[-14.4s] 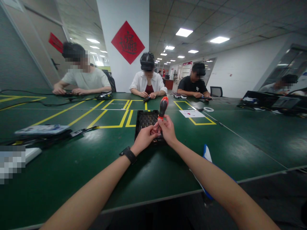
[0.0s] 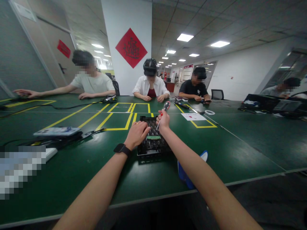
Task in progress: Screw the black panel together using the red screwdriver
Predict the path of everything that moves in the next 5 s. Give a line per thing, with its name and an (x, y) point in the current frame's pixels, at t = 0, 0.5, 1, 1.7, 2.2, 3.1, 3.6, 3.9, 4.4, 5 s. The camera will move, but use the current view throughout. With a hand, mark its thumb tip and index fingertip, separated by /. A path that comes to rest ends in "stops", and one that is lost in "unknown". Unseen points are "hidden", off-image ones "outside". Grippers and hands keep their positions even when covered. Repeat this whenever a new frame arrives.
red and black screwdriver: (162, 114) (170, 123) (171, 126) (171, 130) stops
black tray-shaped panel: (153, 137) (153, 137) (153, 137) (155, 136) (156, 135) (155, 131) stops
small green and gold circuit board: (153, 137) (155, 137) (156, 136) (154, 139) (151, 114) (153, 144) (156, 143) (153, 143) stops
left hand: (150, 129)/(147, 131) (151, 139)/(151, 136) (152, 134)/(151, 137) (140, 130)/(140, 124) (140, 127)/(141, 123) (141, 131)/(141, 123) stops
right hand: (164, 110)/(159, 112) (170, 125)/(171, 126) (166, 125)/(168, 126) (157, 141)/(154, 139) (152, 117)/(151, 115) (155, 142)/(153, 140) (156, 144)/(154, 143) (155, 143)/(153, 143) (153, 144)/(152, 142) (153, 144)/(152, 141)

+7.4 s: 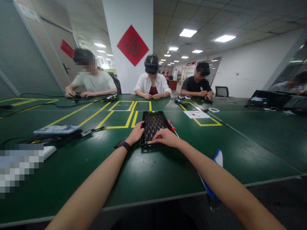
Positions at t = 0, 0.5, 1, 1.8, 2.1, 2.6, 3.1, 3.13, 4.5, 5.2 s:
left hand: (143, 130)/(145, 122) (142, 130)/(146, 125) (143, 129)/(146, 126) stops

